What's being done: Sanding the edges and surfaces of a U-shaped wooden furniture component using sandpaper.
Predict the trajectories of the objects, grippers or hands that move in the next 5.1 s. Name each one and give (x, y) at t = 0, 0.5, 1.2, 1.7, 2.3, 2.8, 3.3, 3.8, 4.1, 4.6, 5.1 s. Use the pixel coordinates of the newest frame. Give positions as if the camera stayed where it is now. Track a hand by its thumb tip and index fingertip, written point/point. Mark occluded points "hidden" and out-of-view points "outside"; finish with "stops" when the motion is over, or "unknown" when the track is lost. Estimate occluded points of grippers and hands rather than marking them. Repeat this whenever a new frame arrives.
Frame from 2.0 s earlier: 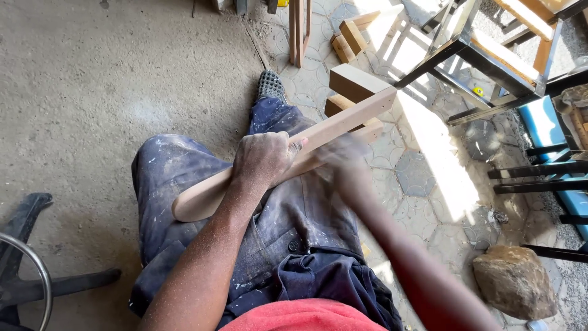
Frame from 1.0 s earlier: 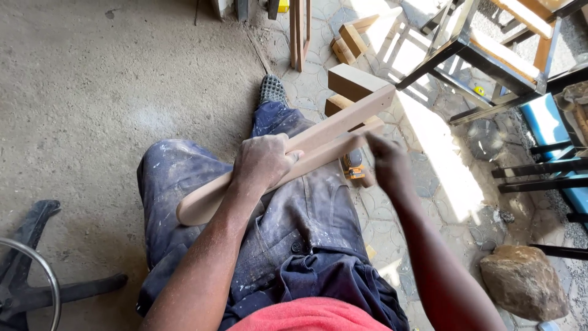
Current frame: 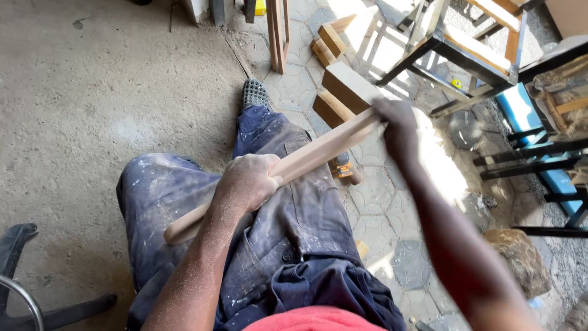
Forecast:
U-shaped wooden piece with end blocks: (299, 162) (299, 158) (324, 140) (313, 149) (288, 151) (319, 123) (358, 114) (310, 153) (310, 145) (307, 140) (305, 137)
dark folded sandpaper: (379, 110) (413, 107) (367, 165) (350, 172) (361, 172) (373, 162) (410, 127) (354, 172) (340, 171) (319, 158) (323, 153)
left hand: (274, 179)/(270, 181) (278, 175)/(272, 177) (289, 149)/(289, 150) (290, 152)/(275, 161) (280, 166)/(256, 161) (299, 141)/(307, 158) (329, 145)/(304, 150) (287, 175)/(266, 173) (288, 169)/(270, 170) (286, 167)/(269, 166) (284, 166)/(267, 165)
right hand: (390, 114)/(371, 102) (411, 111)/(412, 96) (374, 144)/(383, 152) (347, 154)/(357, 165) (348, 164)/(358, 170) (377, 153)/(378, 154) (423, 129)/(423, 121) (347, 168)/(363, 164) (346, 176)/(362, 158) (317, 155)/(331, 138) (332, 147)/(332, 149)

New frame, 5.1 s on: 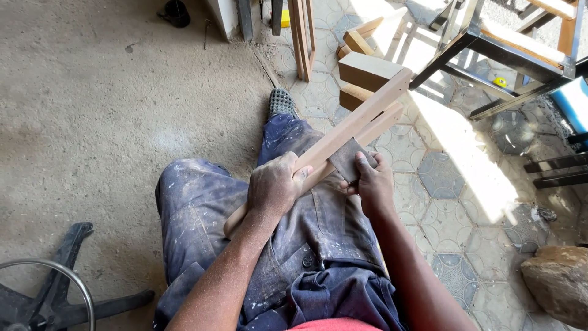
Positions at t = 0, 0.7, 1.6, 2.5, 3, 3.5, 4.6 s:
dark folded sandpaper: (350, 160) (339, 167) (352, 162) (341, 165) (332, 166) (334, 163) (339, 161)
right hand: (359, 154)/(359, 156) (326, 175)/(329, 174) (351, 171)/(353, 183) (334, 191)/(334, 163) (338, 196)/(318, 178) (346, 186)/(328, 181) (337, 170)/(322, 172)

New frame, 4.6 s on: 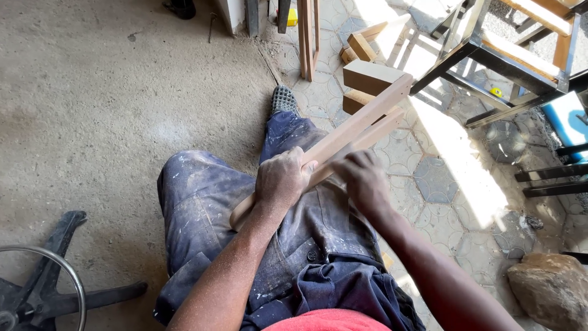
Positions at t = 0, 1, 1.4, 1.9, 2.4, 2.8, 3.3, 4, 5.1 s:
U-shaped wooden piece with end blocks: (333, 145) (344, 144) (355, 145) (367, 143) (360, 141) (362, 139) (366, 145) (362, 168) (327, 136)
dark folded sandpaper: (343, 156) (341, 168) (337, 161) (344, 151) (342, 149) (342, 149) (341, 149) (344, 158) (327, 155)
left hand: (315, 167)/(298, 166) (319, 155)/(303, 172) (325, 147)/(313, 161) (342, 159)/(331, 162) (333, 161)/(327, 164) (333, 160)/(328, 164) (331, 160)/(326, 163) (338, 163)/(331, 167) (305, 156)/(304, 155)
right hand: (340, 166)/(325, 167) (341, 165)/(353, 157) (334, 162)/(347, 155) (335, 166)/(345, 170) (342, 166)/(352, 166) (342, 165)/(351, 166) (338, 169)/(349, 169) (349, 184)/(351, 183) (320, 166)/(326, 161)

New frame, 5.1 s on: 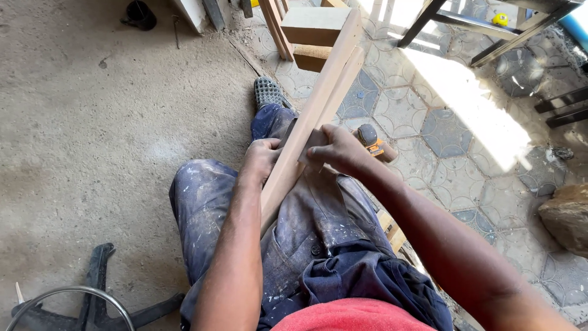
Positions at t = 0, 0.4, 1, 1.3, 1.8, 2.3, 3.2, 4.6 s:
dark folded sandpaper: (312, 143) (300, 138) (301, 134) (303, 145) (302, 138) (293, 137) (298, 141) (300, 140)
left hand: (292, 150)/(291, 148) (295, 148)/(293, 151) (288, 143)/(289, 144) (283, 151)/(283, 150) (294, 150)/(292, 156) (290, 147)/(286, 152) (285, 150)/(283, 155) (289, 148)/(284, 160)
right hand: (304, 158)/(311, 151) (303, 158)/(312, 155) (302, 142)/(310, 137) (296, 155)/(304, 149) (304, 150)/(313, 146) (298, 153)/(304, 150) (298, 158)/(311, 150) (304, 141)/(313, 134)

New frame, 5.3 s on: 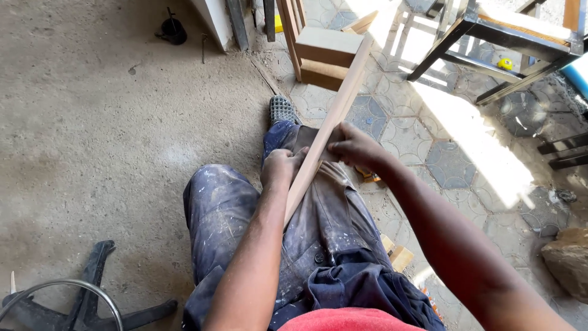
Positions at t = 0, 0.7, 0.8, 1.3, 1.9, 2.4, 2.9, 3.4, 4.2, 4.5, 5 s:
U-shaped wooden piece with end blocks: (326, 131) (317, 126) (318, 125) (316, 127) (300, 137) (328, 134) (332, 136) (330, 135) (329, 138) (327, 136) (323, 140)
dark folded sandpaper: (314, 143) (321, 145) (312, 133) (320, 153) (324, 141) (369, 121) (326, 164) (327, 165) (327, 166) (374, 136) (346, 138)
left hand: (306, 153)/(300, 165) (298, 152)/(292, 156) (298, 151)/(287, 148) (306, 144)/(299, 147) (301, 163)/(283, 159) (300, 167)/(287, 163) (302, 163)/(295, 165) (300, 163)/(294, 165) (300, 164)/(295, 165) (298, 161)/(293, 164) (294, 162)/(291, 167)
right hand: (328, 147)/(333, 143) (318, 153)/(325, 148) (329, 139)/(332, 134) (324, 161)/(331, 149) (330, 148)/(336, 137) (364, 134)/(364, 141) (327, 171)/(327, 172) (333, 174)/(330, 181) (329, 164)/(336, 173) (380, 152)/(375, 126) (349, 166)/(337, 147)

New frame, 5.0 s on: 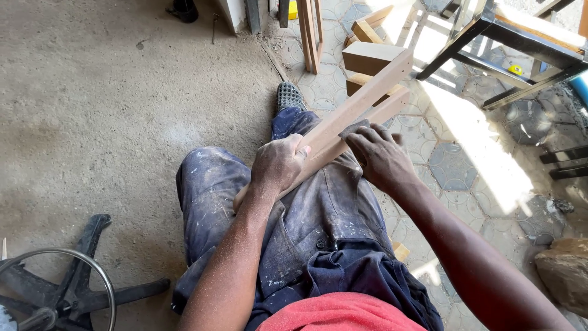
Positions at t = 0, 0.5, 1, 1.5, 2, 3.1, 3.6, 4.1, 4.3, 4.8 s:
dark folded sandpaper: (355, 130) (341, 139) (333, 147) (337, 144) (359, 141) (350, 150) (343, 153) (343, 157) (353, 150) (345, 160)
left hand: (303, 148)/(299, 153) (307, 149)/(300, 152) (307, 148)/(300, 153) (307, 148)/(299, 153) (307, 148)/(298, 154) (312, 154)/(303, 158) stops
right hand: (355, 158)/(345, 138) (335, 159)/(324, 147) (334, 163)/(319, 152) (332, 165)/(325, 154) (364, 151)/(358, 137) (332, 142)/(344, 145) (326, 153)/(340, 156) (328, 149)/(337, 157) (337, 140)/(347, 146) (329, 150)/(340, 155)

